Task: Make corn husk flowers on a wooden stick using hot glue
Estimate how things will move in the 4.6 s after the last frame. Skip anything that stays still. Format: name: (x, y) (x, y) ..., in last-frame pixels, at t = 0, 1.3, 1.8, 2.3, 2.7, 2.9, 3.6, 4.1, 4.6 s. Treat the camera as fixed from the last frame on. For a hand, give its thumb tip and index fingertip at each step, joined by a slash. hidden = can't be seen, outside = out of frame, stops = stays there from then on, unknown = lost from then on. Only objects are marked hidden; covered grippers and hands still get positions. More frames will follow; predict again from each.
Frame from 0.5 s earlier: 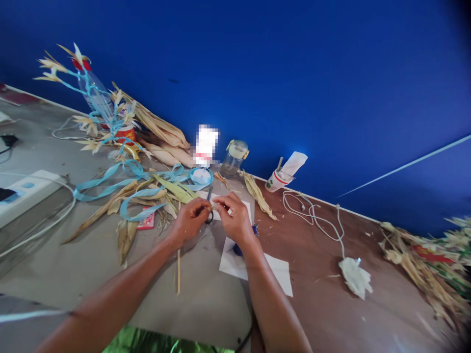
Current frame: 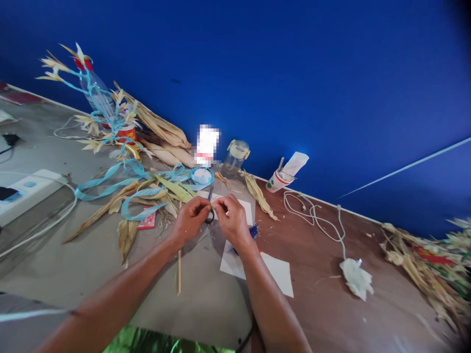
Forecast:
right hand: (217, 204)/(214, 208) (248, 208)/(247, 198) (252, 239)/(249, 232) (212, 204)/(209, 202) (212, 206)/(213, 204) stops

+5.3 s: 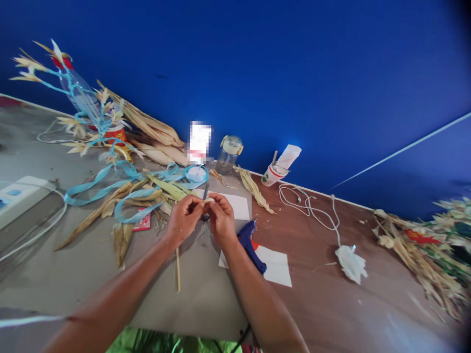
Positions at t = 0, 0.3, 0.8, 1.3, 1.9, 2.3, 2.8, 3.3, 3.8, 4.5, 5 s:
blue hot glue gun: (247, 239) (247, 239) (247, 239) (247, 244) (288, 243) (241, 220) (241, 217) (242, 217) (245, 216) stops
right hand: (211, 202)/(211, 196) (208, 205)/(209, 199) (237, 216)/(235, 207) (248, 258)/(252, 242) (285, 266)/(266, 237) (239, 229)/(230, 228) (238, 225)/(231, 230) (239, 225)/(233, 232) (244, 224)/(236, 232) (246, 224)/(241, 236) (245, 226)/(242, 240)

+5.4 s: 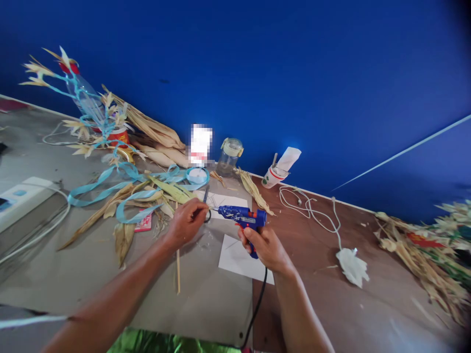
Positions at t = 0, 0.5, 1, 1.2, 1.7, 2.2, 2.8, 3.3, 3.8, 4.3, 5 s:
blue hot glue gun: (245, 219) (245, 218) (256, 222) (259, 227) (242, 239) (236, 243) stops
small corn husk flower piece: (212, 209) (212, 208) (209, 204) (207, 201) (208, 202) (210, 206) (208, 206) (205, 204) (212, 206) stops
left hand: (205, 210)/(208, 212) (205, 210)/(208, 213) (204, 205)/(204, 208) (203, 202)/(200, 206) (207, 205)/(205, 208) (205, 209)/(207, 210) (204, 209)/(207, 212) (203, 205)/(206, 208) (207, 210)/(209, 209) stops
right hand: (244, 227)/(245, 244) (245, 228)/(242, 241) (259, 234)/(244, 232) (255, 240)/(248, 228) (248, 248)/(247, 228) (209, 210)/(210, 207) (209, 209)/(213, 209) (208, 209)/(212, 205) (218, 201)/(216, 205) stops

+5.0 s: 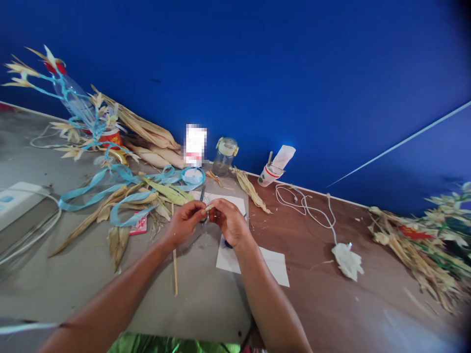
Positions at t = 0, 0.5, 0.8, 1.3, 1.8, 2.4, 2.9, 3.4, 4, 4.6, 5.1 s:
left hand: (207, 211)/(206, 213) (210, 215)/(210, 219) (209, 214)/(210, 217) (208, 214)/(208, 218) (211, 217)/(212, 221) (210, 218)/(210, 222) (210, 218)/(210, 222) (206, 213)/(205, 216) (204, 208)/(204, 207) (206, 208)/(205, 210) (208, 210)/(208, 213)
right hand: (214, 201)/(211, 207) (210, 205)/(214, 212) (211, 203)/(214, 212) (215, 208)/(214, 209) (210, 208)/(218, 219) (214, 210)/(217, 215) (212, 212)/(215, 216) (214, 209)/(217, 210) (207, 211)/(210, 208) stops

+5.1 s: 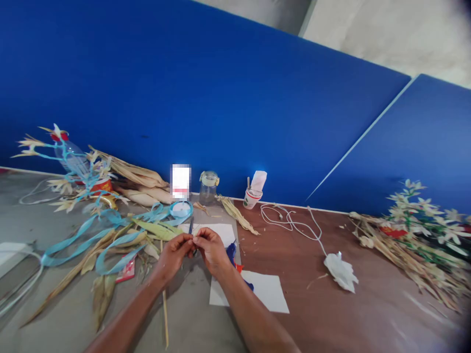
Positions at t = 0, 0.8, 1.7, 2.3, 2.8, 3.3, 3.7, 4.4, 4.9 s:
blue hot glue gun: (232, 256) (232, 256) (232, 256) (232, 256) (232, 256) (232, 256) (230, 267) (238, 262) (210, 254)
small corn husk flower piece: (194, 235) (197, 232) (196, 232) (196, 232) (189, 229) (186, 225) stops
left hand: (196, 240)/(196, 244) (196, 241)/(199, 241) (195, 240)/(198, 241) (197, 242)/(197, 242) (188, 236)/(188, 235) (188, 237)/(189, 226) stops
right hand: (193, 239)/(199, 237) (195, 238)/(197, 239) (194, 237)/(200, 235) (196, 237)/(199, 236) (213, 232)/(215, 238) (242, 270)/(233, 269) (235, 284)/(239, 267) (239, 275)/(243, 251) (202, 269)/(204, 257)

